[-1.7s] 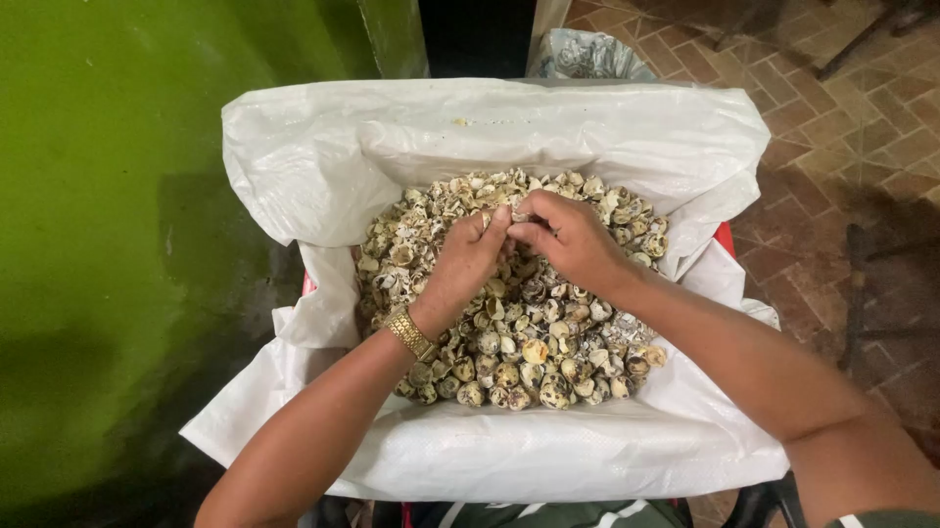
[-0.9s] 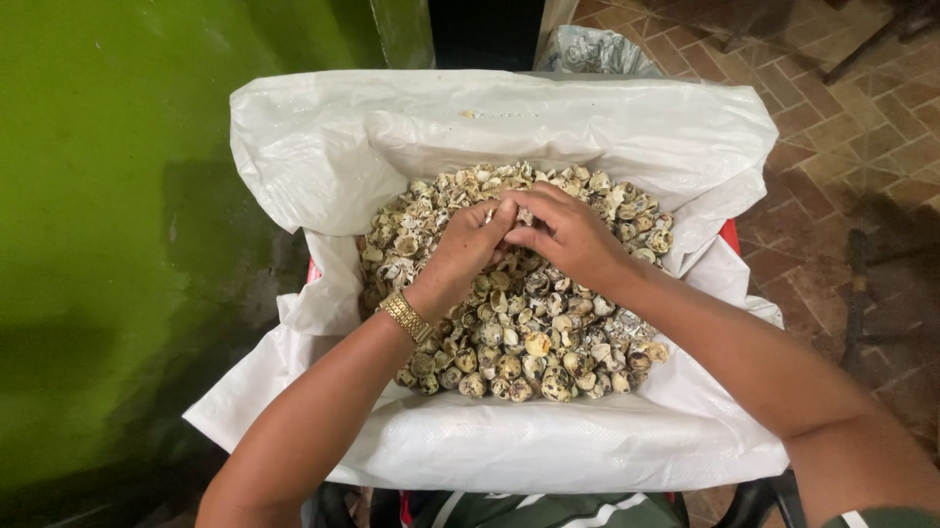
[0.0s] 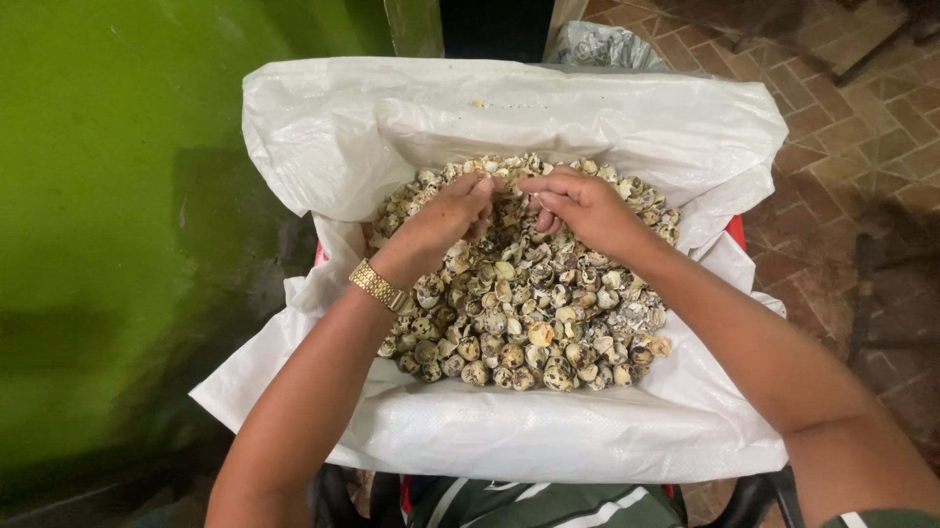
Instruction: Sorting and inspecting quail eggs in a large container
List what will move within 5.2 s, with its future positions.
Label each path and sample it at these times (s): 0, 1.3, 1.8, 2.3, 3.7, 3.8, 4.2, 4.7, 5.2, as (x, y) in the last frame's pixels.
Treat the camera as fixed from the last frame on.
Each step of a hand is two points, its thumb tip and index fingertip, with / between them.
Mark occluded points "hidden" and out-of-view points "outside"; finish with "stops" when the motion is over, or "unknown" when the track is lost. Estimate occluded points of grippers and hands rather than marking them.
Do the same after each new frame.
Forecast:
speckled quail eggshell pieces: (499, 183) (521, 191) (515, 190) hidden hidden hidden hidden hidden hidden
left hand: (484, 183)/(503, 193) (510, 184)/(526, 216) (500, 188)/(513, 195) (493, 165)/(501, 194) (449, 174)/(443, 193) (444, 171)/(444, 182) (446, 183)/(447, 169) (485, 204)/(472, 211) (533, 243)/(510, 226)
right hand: (549, 203)/(526, 190) (531, 199)/(530, 198) (540, 190)/(526, 186) (541, 192)/(565, 224) (536, 202)/(570, 230) (537, 204)/(543, 213) (539, 211)/(536, 199) (539, 240)/(533, 224) (529, 218)/(525, 227)

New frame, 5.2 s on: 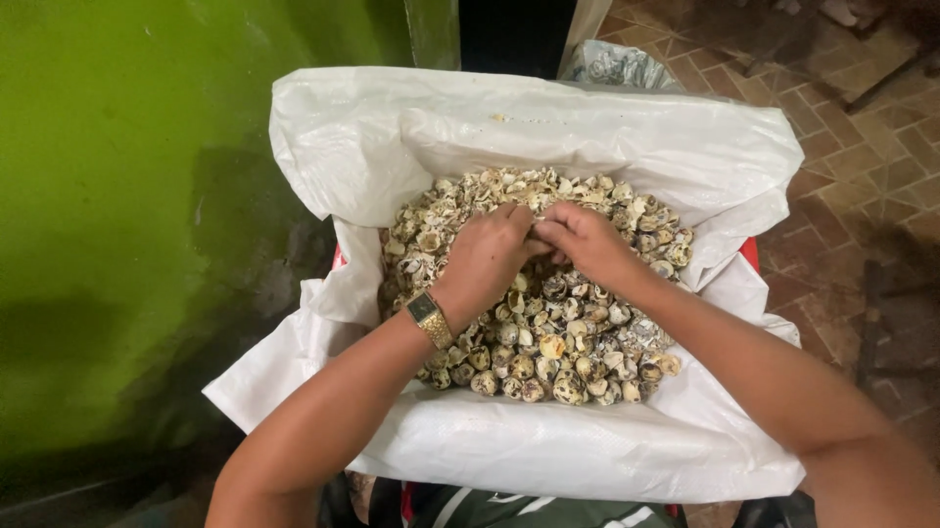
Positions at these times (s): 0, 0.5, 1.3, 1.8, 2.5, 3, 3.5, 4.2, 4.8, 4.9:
left hand: (545, 256)/(523, 239) (534, 244)/(527, 254) (548, 231)/(552, 234) (530, 218)/(531, 245) (534, 218)/(529, 251) (544, 213)/(535, 259) (492, 222)/(513, 207) (453, 199)/(458, 197) (474, 263)/(475, 236) (510, 251)/(497, 204)
right hand: (543, 232)/(538, 240) (543, 224)/(542, 243) (547, 218)/(540, 214) (538, 228)/(529, 203) (539, 232)/(535, 216) (550, 221)/(543, 228) (547, 220)/(555, 224) (545, 251)/(542, 233) (553, 233)/(545, 218) (556, 228)/(545, 214)

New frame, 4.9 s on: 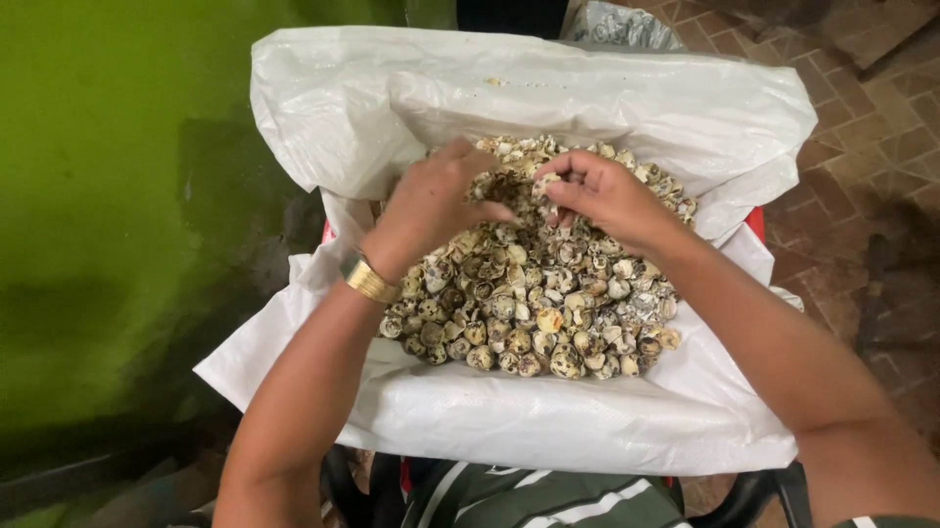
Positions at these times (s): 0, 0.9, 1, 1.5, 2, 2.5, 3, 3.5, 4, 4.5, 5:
speckled quail eggshell pieces: (548, 185) (558, 194) (566, 191) (541, 199) (542, 192) (541, 193) (540, 188) (546, 173) (558, 182) (545, 190) (552, 196)
left hand: (509, 220)/(496, 171) (515, 180)/(509, 181) (520, 178)/(518, 185) (533, 190)/(539, 207) (530, 185)/(532, 196) (533, 188)/(541, 210) (530, 194)/(544, 207) (552, 193)/(550, 185) (504, 158)/(515, 177) (520, 180)/(526, 171) (523, 178)/(527, 188)
right hand: (557, 195)/(546, 181) (562, 208)/(541, 177) (557, 203)/(539, 176) (555, 188)/(550, 197) (541, 210)/(531, 158) (544, 198)/(543, 197) (542, 190)/(542, 185) (560, 173)/(546, 198) (555, 198)/(538, 190) (556, 191)/(533, 181) (556, 192)/(541, 197)

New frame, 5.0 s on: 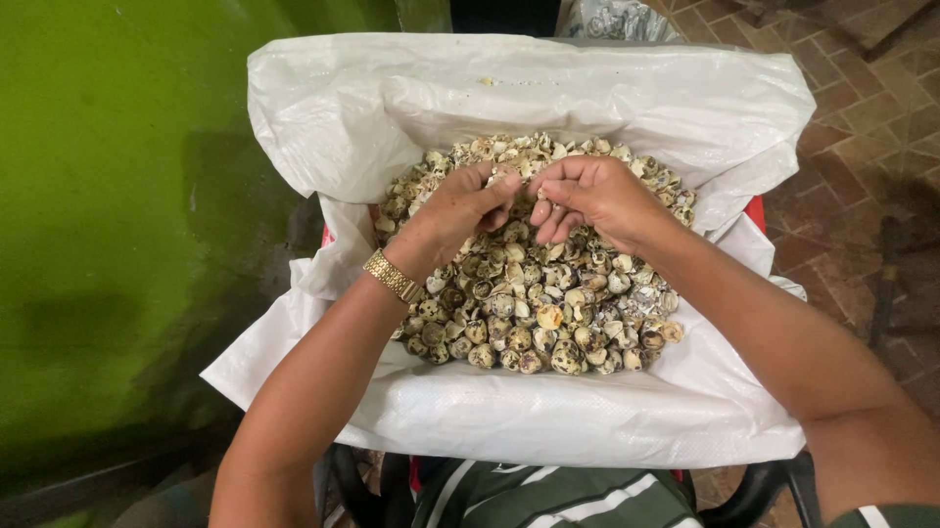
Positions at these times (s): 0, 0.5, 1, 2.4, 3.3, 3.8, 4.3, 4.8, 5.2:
left hand: (514, 176)/(519, 185) (507, 189)/(525, 168) (505, 168)/(509, 201) (497, 159)/(505, 206) (499, 175)/(495, 196) (492, 165)/(486, 199) (462, 205)/(454, 208) (484, 205)/(473, 201) (490, 198)/(491, 205)
right hand: (546, 189)/(531, 194) (546, 188)/(552, 208) (544, 197)/(532, 187) (541, 194)/(560, 208) (538, 195)/(537, 198) (544, 200)/(558, 208) (528, 238)/(515, 237) (514, 248)/(504, 238) (543, 226)/(510, 226)

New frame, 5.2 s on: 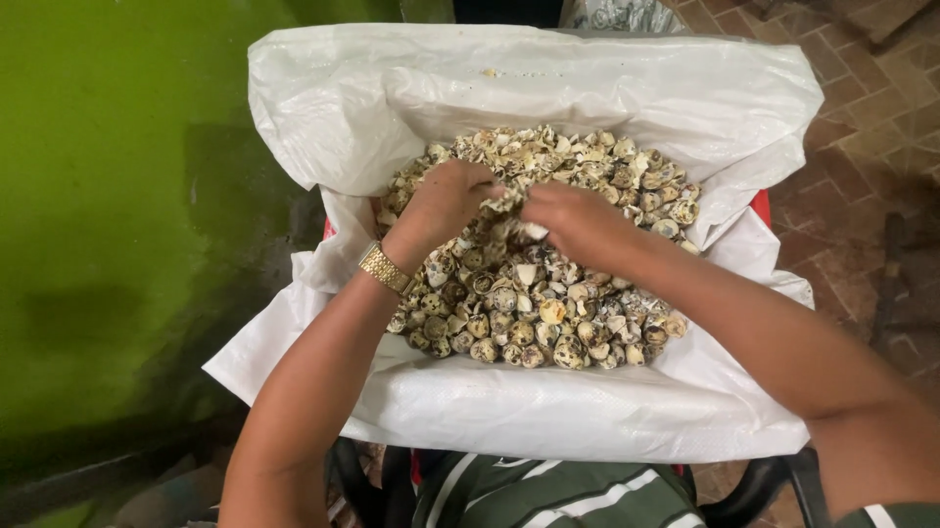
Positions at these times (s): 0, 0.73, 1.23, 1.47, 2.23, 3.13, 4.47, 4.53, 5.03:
speckled quail eggshell pieces: (510, 204) (537, 188) (536, 196) (546, 200) (547, 203) (517, 169) hidden hidden hidden
left hand: (495, 193)/(496, 201) (533, 195)/(543, 219) (522, 184)/(529, 212) (535, 180)/(543, 220) (531, 179)/(545, 210) (499, 158)/(503, 178) (488, 194)/(477, 210) (492, 194)/(481, 211) (536, 193)/(529, 221)
right hand: (548, 222)/(515, 222) (538, 186)/(542, 200) (528, 195)/(528, 189) (540, 181)/(542, 189) (546, 175)/(547, 195) (537, 182)/(530, 187) (540, 212)/(530, 195) (552, 217)/(526, 193) (548, 197)/(536, 198)

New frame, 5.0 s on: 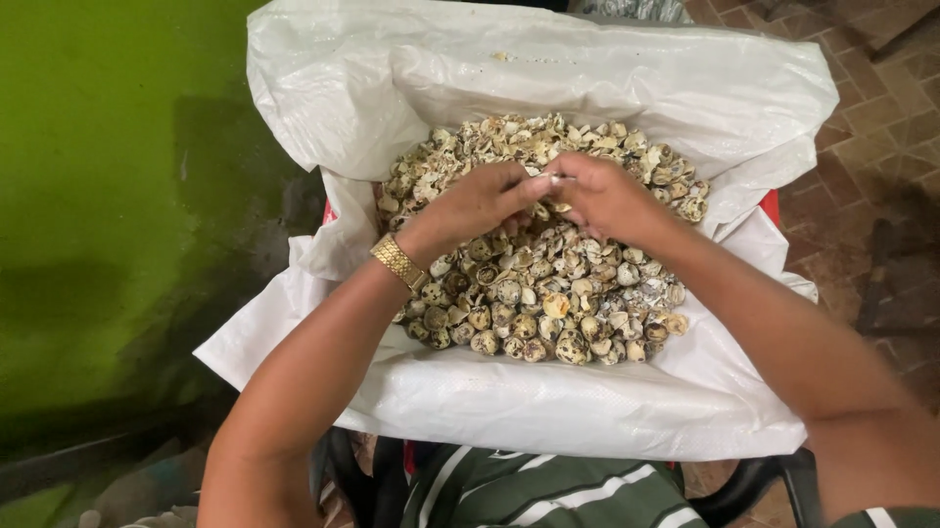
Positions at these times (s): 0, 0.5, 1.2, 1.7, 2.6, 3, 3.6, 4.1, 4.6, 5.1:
speckled quail eggshell pieces: hidden hidden hidden hidden hidden hidden (538, 215) (557, 169) (544, 174) (551, 162)
left hand: (548, 180)/(537, 209) (517, 165)/(520, 178) (533, 195)/(534, 207) (526, 194)/(526, 197) (466, 181)/(467, 183) (483, 148)/(450, 170) (494, 264)/(494, 235) (544, 210)/(545, 166) (537, 166)/(528, 169) (572, 185)/(561, 199)
right hand: (558, 186)/(544, 186) (569, 184)/(547, 179) (552, 191)/(552, 193) (555, 178)/(555, 192) (557, 176)/(552, 179) (543, 204)/(551, 200) (554, 215)/(555, 216) (565, 182)/(554, 179) (549, 191)/(546, 193) (558, 173)/(562, 207)

